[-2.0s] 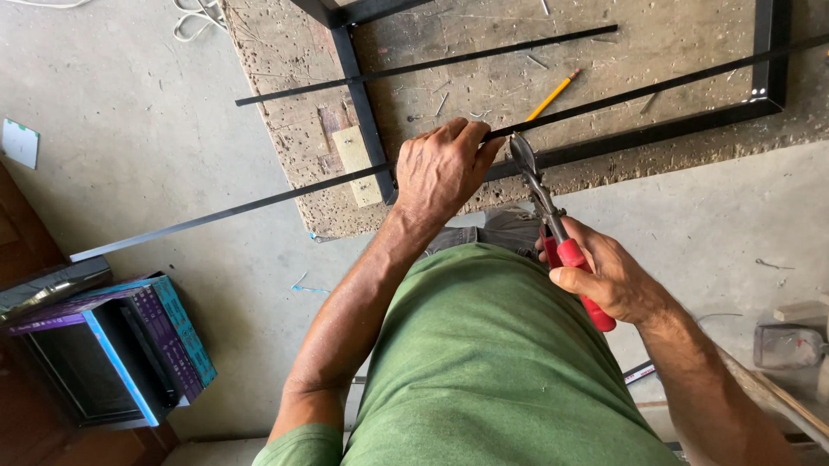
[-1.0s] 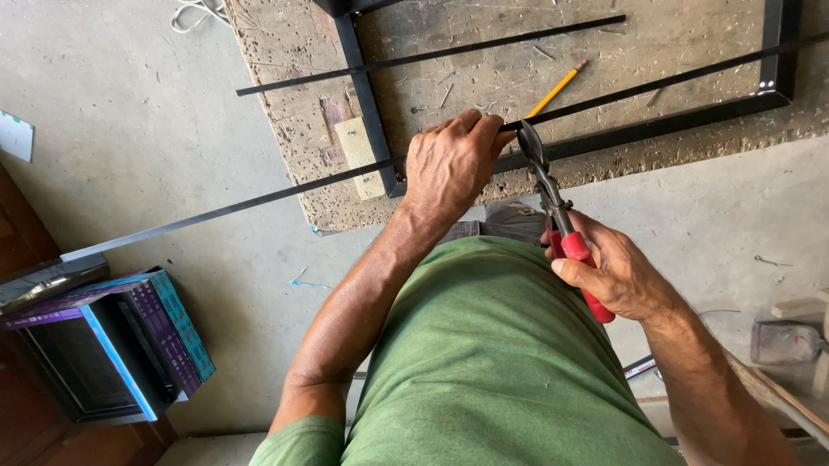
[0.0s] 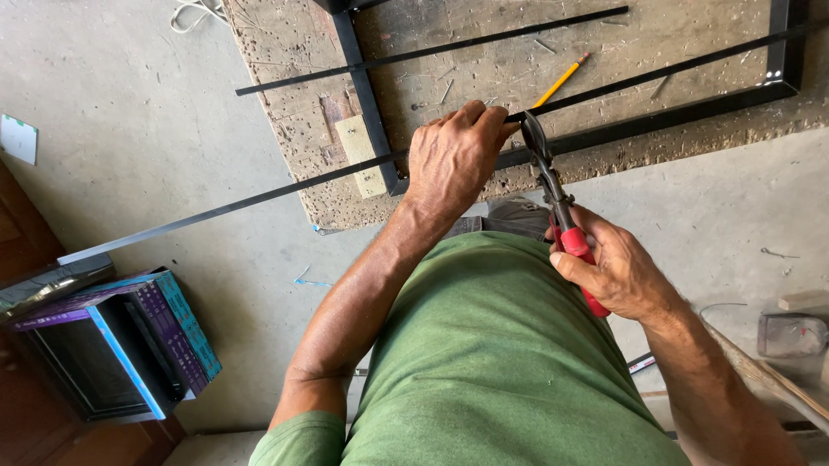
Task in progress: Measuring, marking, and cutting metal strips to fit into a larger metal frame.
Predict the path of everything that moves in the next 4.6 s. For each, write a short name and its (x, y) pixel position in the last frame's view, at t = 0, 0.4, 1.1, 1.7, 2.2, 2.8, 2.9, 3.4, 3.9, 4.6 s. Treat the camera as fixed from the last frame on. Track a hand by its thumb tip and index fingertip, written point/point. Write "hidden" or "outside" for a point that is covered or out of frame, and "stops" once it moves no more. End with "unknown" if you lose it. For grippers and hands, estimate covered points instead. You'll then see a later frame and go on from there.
red-handled tin snips: (560, 210) (559, 208) (560, 212) (560, 215) (578, 233) (573, 222) stops
long black metal strip: (510, 119) (510, 118) (515, 123) (517, 125) (516, 105) (522, 108) (522, 109) (529, 112) stops
left hand: (514, 126)/(502, 123) (515, 124)/(503, 122) (516, 131)/(507, 125) (519, 135)/(508, 126) (523, 112)/(495, 114) (527, 119)/(497, 118) (530, 117)/(497, 120) (541, 121)/(503, 124) stops
right hand: (543, 261)/(543, 230) (545, 259)/(546, 229) (540, 253)/(555, 227) (539, 254)/(557, 227) (569, 279)/(564, 248) (566, 270)/(557, 244) (565, 268)/(558, 242) (569, 267)/(561, 241) stops

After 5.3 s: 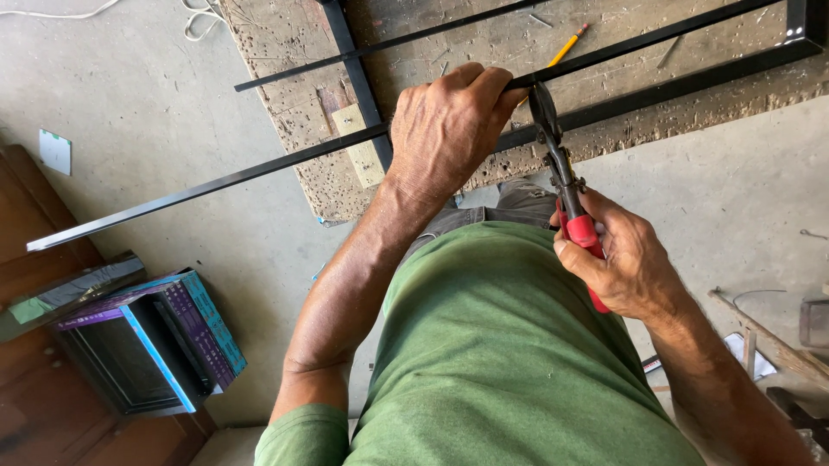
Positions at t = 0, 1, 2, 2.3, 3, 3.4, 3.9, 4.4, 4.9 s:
red-handled tin snips: (567, 193) (565, 189) (552, 166) (507, 103) (516, 86) stops
long black metal strip: (516, 83) (517, 78) (489, 43) (500, 58) (576, 28) (545, 50) (620, 31) (521, 105) (517, 94)
left hand: (523, 92)/(491, 98) (525, 88)/(493, 92) (505, 54)/(471, 57) (504, 70)/(486, 64) (553, 70)/(528, 35) (433, 87)/(457, 113) (690, 116)/(647, 41) (500, 172)/(493, 140) (345, 309)/(287, 269)
right hand: (563, 243)/(555, 223) (558, 236)/(557, 219) (565, 215)/(581, 147) (519, 136)/(508, 65) outside (652, 38)/(634, 11) outside (729, 85)/(717, 52) (750, 94)/(739, 45)

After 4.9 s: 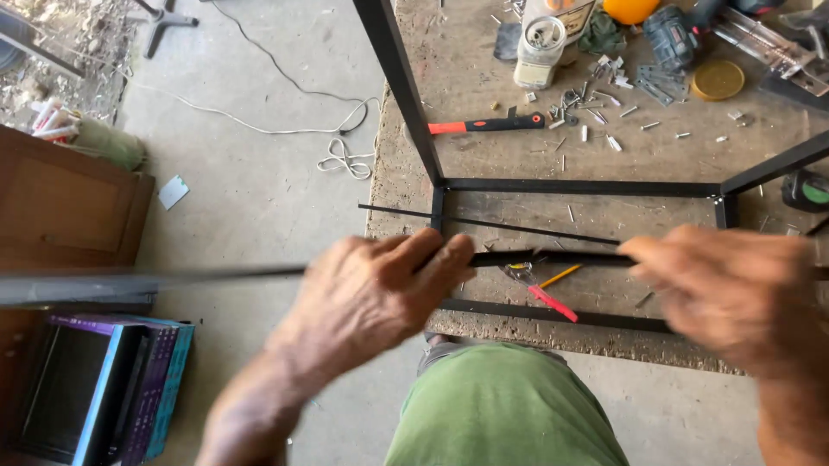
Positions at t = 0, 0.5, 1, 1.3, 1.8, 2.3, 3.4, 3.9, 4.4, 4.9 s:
yellow-handled pliers: (801, 305) (801, 305) (801, 305) (801, 305) (801, 305) (801, 305) (824, 311) (810, 317) (737, 337) (577, 292)
long black metal strip: (544, 256) (697, 244) (644, 257) (610, 245) (587, 241) (619, 222) (473, 178) stops
short black metal strip: hidden (304, 288) (362, 306) (317, 293) (284, 300) (364, 285) (411, 258) (385, 250) (354, 237) (415, 264)
left hand: (469, 269)/(463, 243) (428, 249)/(419, 250) (438, 273)/(430, 248) (403, 254)/(401, 254) (357, 228)/(353, 216) (431, 251)/(425, 230) (486, 229)/(481, 206) (462, 231)/(455, 236) (424, 219)/(419, 204) (456, 253)/(476, 245)
right hand: (629, 266)/(623, 247) (544, 262)/(548, 255) (453, 264)/(454, 261) (465, 264)/(458, 249) (528, 250)/(519, 244) (505, 255)/(505, 229) (773, 319)/(818, 312) (783, 330)/(804, 335) (741, 356)/(716, 340) (604, 333)/(581, 297)

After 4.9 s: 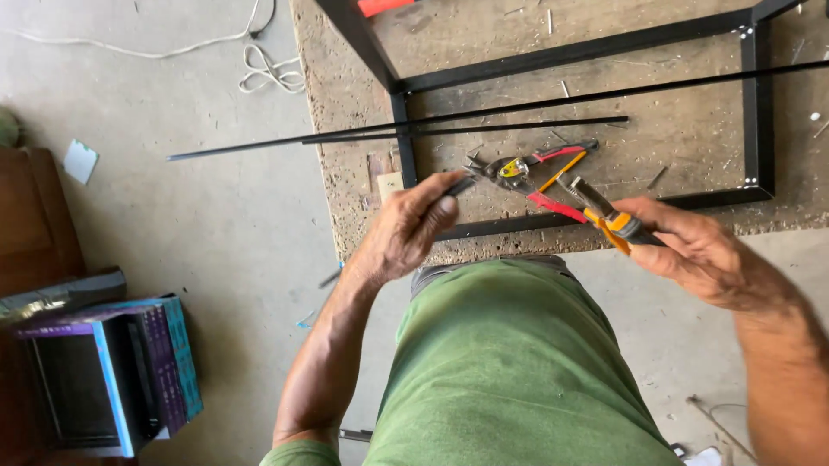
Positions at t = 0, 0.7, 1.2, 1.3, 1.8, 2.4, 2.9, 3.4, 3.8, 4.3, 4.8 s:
yellow-handled pliers: (611, 220) (624, 247) (637, 259) (636, 260) (618, 243) (644, 271) (641, 272) (652, 268) (635, 267) (727, 232) (712, 221)
short black metal strip: (395, 230) (379, 279) (368, 282) (370, 284) (364, 285) (357, 252) (334, 242) (297, 244) (315, 242) (347, 252) (398, 284)
left hand: (447, 207)/(468, 182) (463, 275)/(495, 240) (474, 278)/(506, 249) (475, 279)/(508, 247) (467, 274)/(501, 243) (459, 253)/(496, 232) (450, 252)/(503, 232) (461, 244)/(505, 226) (463, 242)/(512, 222) (469, 228)/(502, 210) (490, 248)/(510, 201)
right hand: (642, 256)/(607, 215) (673, 286)/(664, 258) (697, 297)/(668, 206) (683, 292)/(654, 224) (672, 256)/(636, 182) (686, 297)/(643, 282) (688, 287)/(631, 281) (685, 280)/(645, 297) (665, 276)/(656, 307) (773, 248)/(696, 228) (769, 259)/(693, 186)

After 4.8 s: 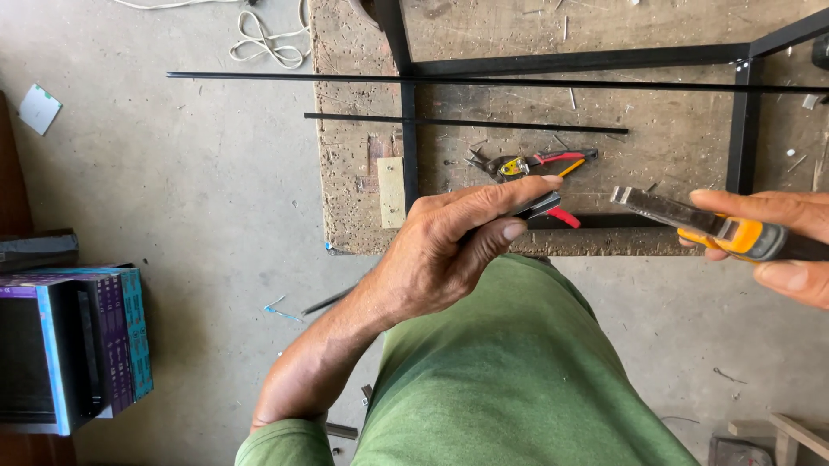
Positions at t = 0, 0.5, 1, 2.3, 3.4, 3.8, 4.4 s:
yellow-handled pliers: (719, 230) (701, 234) (676, 241) (694, 181) (516, 231) stops
short black metal strip: (421, 256) (421, 256) (418, 255) (308, 181) (113, 191) (111, 193) (129, 4)
short black metal strip: (466, 123) (466, 123) (466, 123) (466, 123) (285, 92) (266, 85) outside
left hand: (521, 229)/(547, 184) (528, 224)/(547, 180) (531, 230)/(553, 197) (311, 187)/(336, 231) outside/(34, 105) outside outside
right hand: (765, 271)/(700, 197) (742, 266)/(672, 201) (720, 255)/(657, 236) (597, 145)/(609, 122) (277, 121)/(280, 110) (268, 138)/(281, 125) (274, 144)/(285, 145)

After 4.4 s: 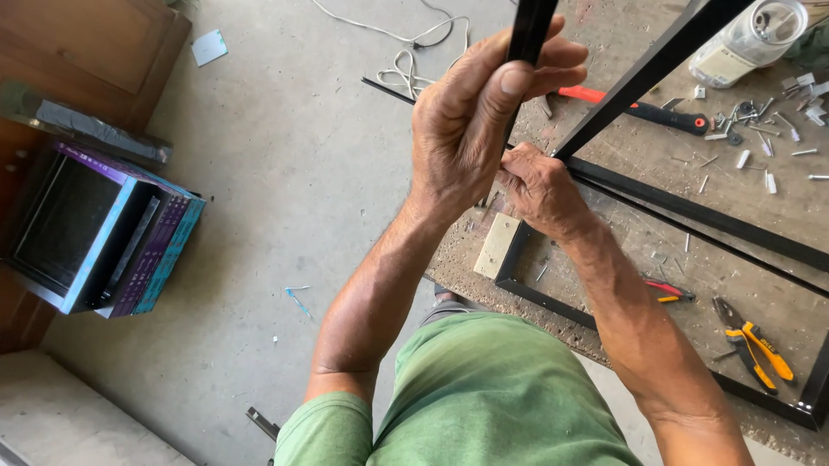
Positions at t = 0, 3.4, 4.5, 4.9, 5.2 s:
short black metal strip: (525, 52) (506, 192) (386, 92) (446, 186) (452, 207)
short black metal strip: (534, 45) (497, 199) (391, 97) (465, 183) (471, 204)
left hand: (518, 73)/(551, 25) (527, 68)/(475, 118) unknown

